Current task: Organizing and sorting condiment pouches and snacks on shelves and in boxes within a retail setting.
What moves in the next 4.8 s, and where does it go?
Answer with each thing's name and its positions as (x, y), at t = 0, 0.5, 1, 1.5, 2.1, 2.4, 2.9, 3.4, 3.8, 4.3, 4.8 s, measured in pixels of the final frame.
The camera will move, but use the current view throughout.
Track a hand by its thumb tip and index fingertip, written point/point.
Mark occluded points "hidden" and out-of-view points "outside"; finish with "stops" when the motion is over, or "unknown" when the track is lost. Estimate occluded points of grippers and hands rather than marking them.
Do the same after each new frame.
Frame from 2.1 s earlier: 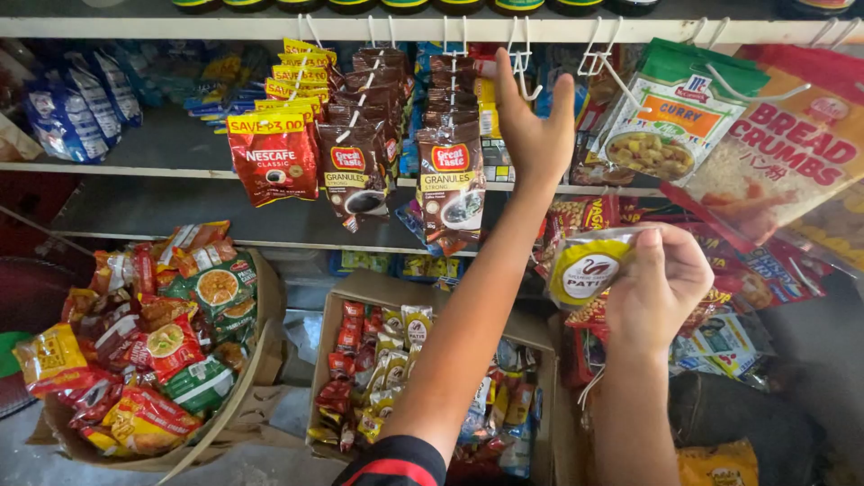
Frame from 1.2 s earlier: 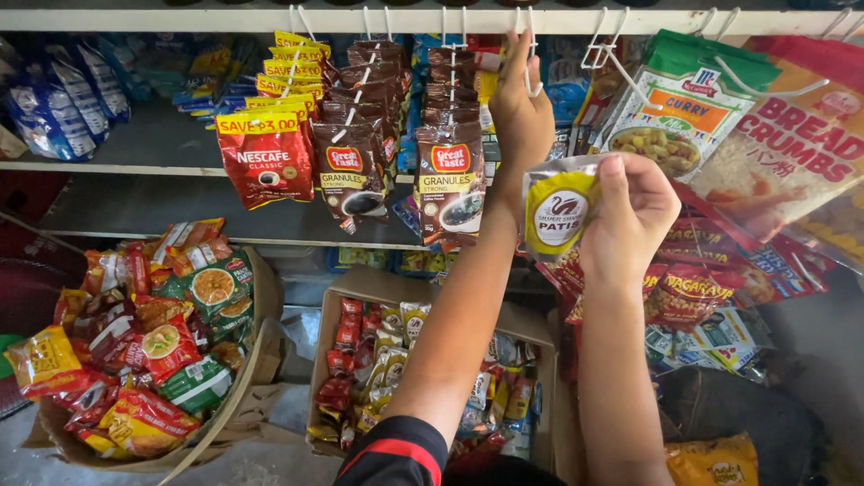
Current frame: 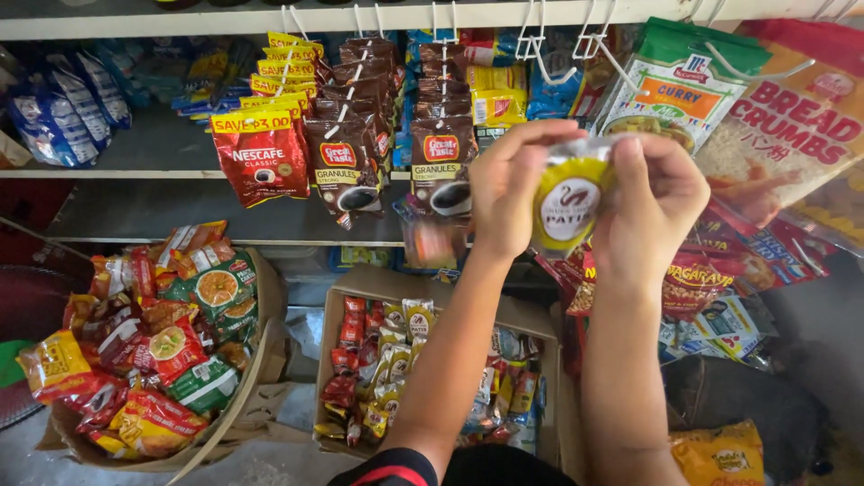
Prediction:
yellow and silver Patis pouch: (572, 200) (546, 141) (537, 146) (538, 154) (539, 157) (539, 156) (540, 149) (553, 124) (511, 91) (505, 78) (516, 86)
left hand: (515, 142)/(564, 124) (552, 75)/(546, 69) (533, 77)/(526, 70) (532, 86)/(525, 79) (530, 91)/(526, 84) (532, 89)/(525, 84) (535, 88)/(518, 76) (550, 95)/(555, 75) (578, 112)/(530, 65) (565, 87)/(523, 54) (555, 168)/(537, 137)
right hand: (630, 142)/(627, 145) (606, 80)/(595, 78) (586, 76)/(577, 78) (584, 85)/(573, 90) (584, 82)/(573, 90) (584, 82)/(574, 92) (585, 87)/(579, 96) (561, 85)/(554, 88) (548, 56)/(544, 60) (536, 49)/(533, 50) (555, 140)/(554, 131)

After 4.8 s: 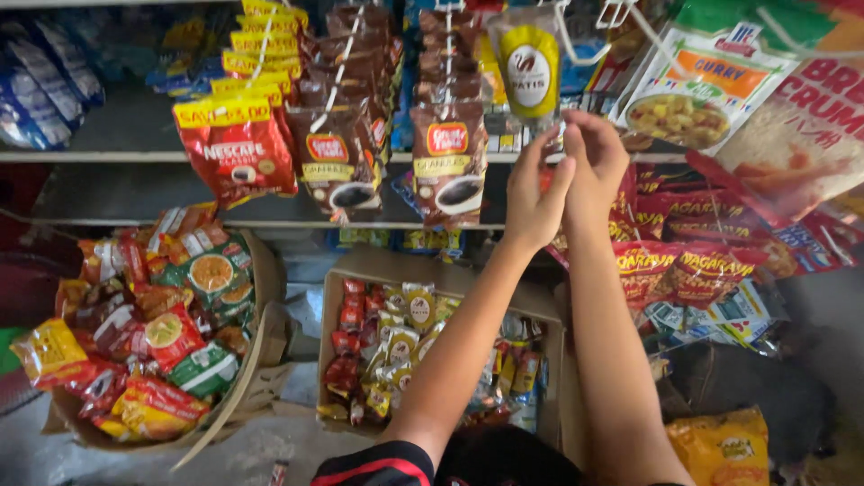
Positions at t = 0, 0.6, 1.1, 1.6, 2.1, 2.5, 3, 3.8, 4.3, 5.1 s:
yellow and silver Patis pouch: hidden hidden (400, 410) (419, 396) (420, 395) (422, 347) (471, 324) (572, 208) (571, 144) (560, 126)
left hand: (570, 159)/(551, 125) (424, 305)/(421, 292) (387, 360)/(385, 356) (409, 389)/(406, 384) (410, 386)/(406, 388) (413, 337)/(414, 336) (466, 299)/(470, 296) (558, 166)/(552, 148) (569, 78)/(564, 87) (555, 56)/(557, 55)
right hand: (570, 128)/(569, 118) (462, 296)/(462, 289) (426, 354)/(422, 347) (429, 387)/(429, 373) (430, 382)/(431, 377) (442, 339)/(444, 338) (508, 296)/(504, 298) (618, 152)/(607, 160) (627, 67)/(604, 94) (615, 46)/(600, 96)

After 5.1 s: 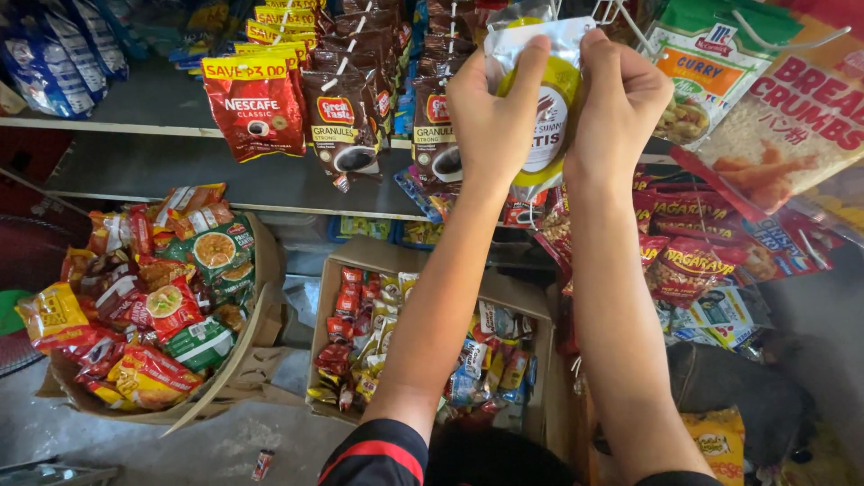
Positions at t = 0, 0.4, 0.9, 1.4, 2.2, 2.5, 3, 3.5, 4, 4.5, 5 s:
yellow and silver Patis pouch: (540, 108) (544, 94) (534, 73) (526, 59) (527, 57) (528, 64) (523, 88) stops
left hand: (539, 41)/(543, 42) (550, 57)/(520, 35) (544, 60)/(502, 38) (530, 64)/(496, 43) (529, 73)/(511, 60) (526, 101)/(506, 85) (471, 219)/(466, 209) (390, 312)/(385, 305) (389, 349)/(386, 346) (418, 362)/(405, 349) (420, 370)/(409, 347)
right hand: (598, 35)/(583, 83) (592, 49)/(567, 73) (571, 48)/(559, 65) (564, 35)/(556, 42) (565, 33)/(558, 41) (563, 71)/(562, 69) (499, 188)/(503, 180) (421, 290)/(420, 288) (417, 345)/(422, 337) (440, 360)/(453, 340) (446, 359)/(444, 350)

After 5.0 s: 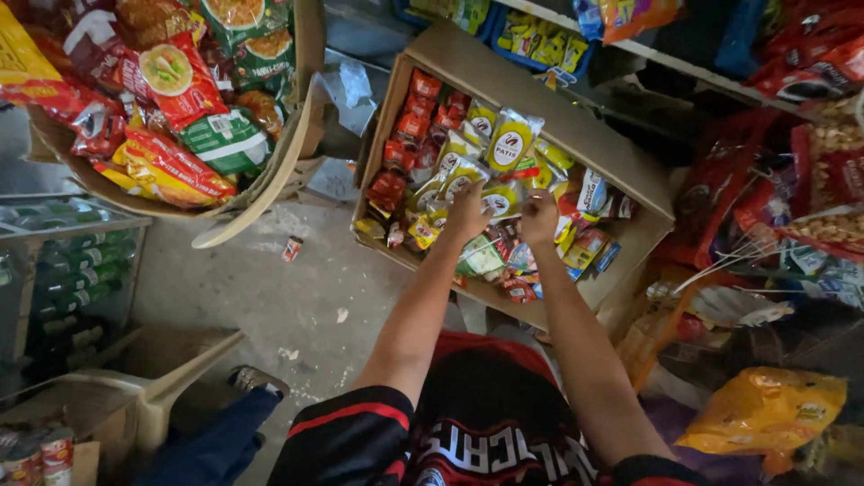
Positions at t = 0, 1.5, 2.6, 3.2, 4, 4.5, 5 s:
yellow and silver Patis pouch: (501, 203) (665, 244) hidden hidden hidden hidden hidden
left hand: (492, 211)/(482, 178) (703, 228)/(690, 212) unknown
right hand: (526, 204)/(527, 193) (722, 223)/(722, 212) unknown

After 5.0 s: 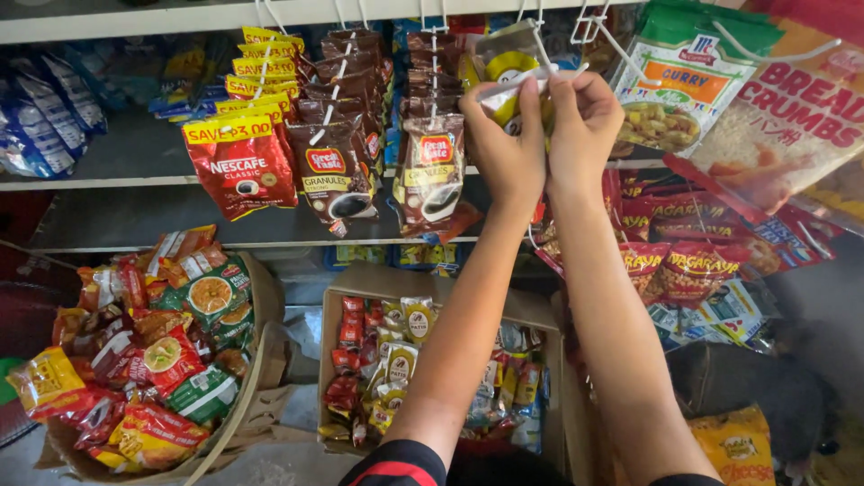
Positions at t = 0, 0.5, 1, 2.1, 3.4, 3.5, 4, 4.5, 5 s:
yellow and silver Patis pouch: (524, 111) (506, 90) (506, 85) (509, 113) stops
yellow and silver Patis pouch: hidden hidden hidden hidden (395, 410) (401, 410) (413, 400) (424, 360) (463, 342)
left hand: (534, 84)/(500, 84) (520, 89)/(490, 74) (519, 85)/(503, 77) (440, 260)/(440, 255) (389, 400)/(376, 384) (392, 402)/(380, 385) (397, 389)/(397, 386) (413, 351)/(414, 349) (467, 321)/(467, 323)
right hand: (561, 77)/(554, 88) (550, 56)/(546, 64) (548, 52)/(547, 63) (474, 254)/(484, 241) (410, 399)/(414, 380) (411, 404)/(413, 383) (424, 393)/(426, 392) (441, 351)/(442, 349) (493, 324)/(494, 322)

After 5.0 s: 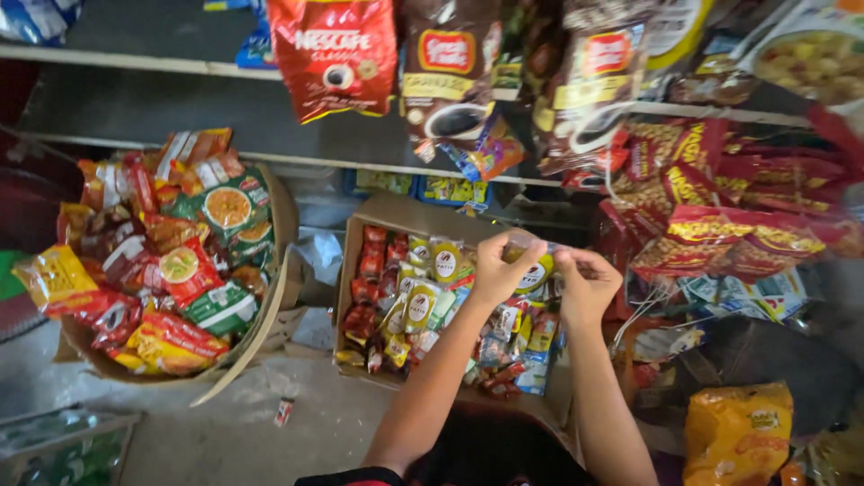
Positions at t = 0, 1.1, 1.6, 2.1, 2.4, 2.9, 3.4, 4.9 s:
yellow and silver Patis pouch: (531, 269) (750, 71) (752, 52) (722, 56) (690, 53) (662, 34) (659, 23) hidden
left hand: (543, 247)/(540, 249) outside/(782, 8) outside (762, 4)/(715, 10) (712, 12)/(674, 3) (672, 18)/outside (664, 14)/outside (462, 284)/(461, 283)
right hand: (563, 254)/(563, 252) outside/(839, 4) outside outside outside outside outside (516, 276)/(516, 274)

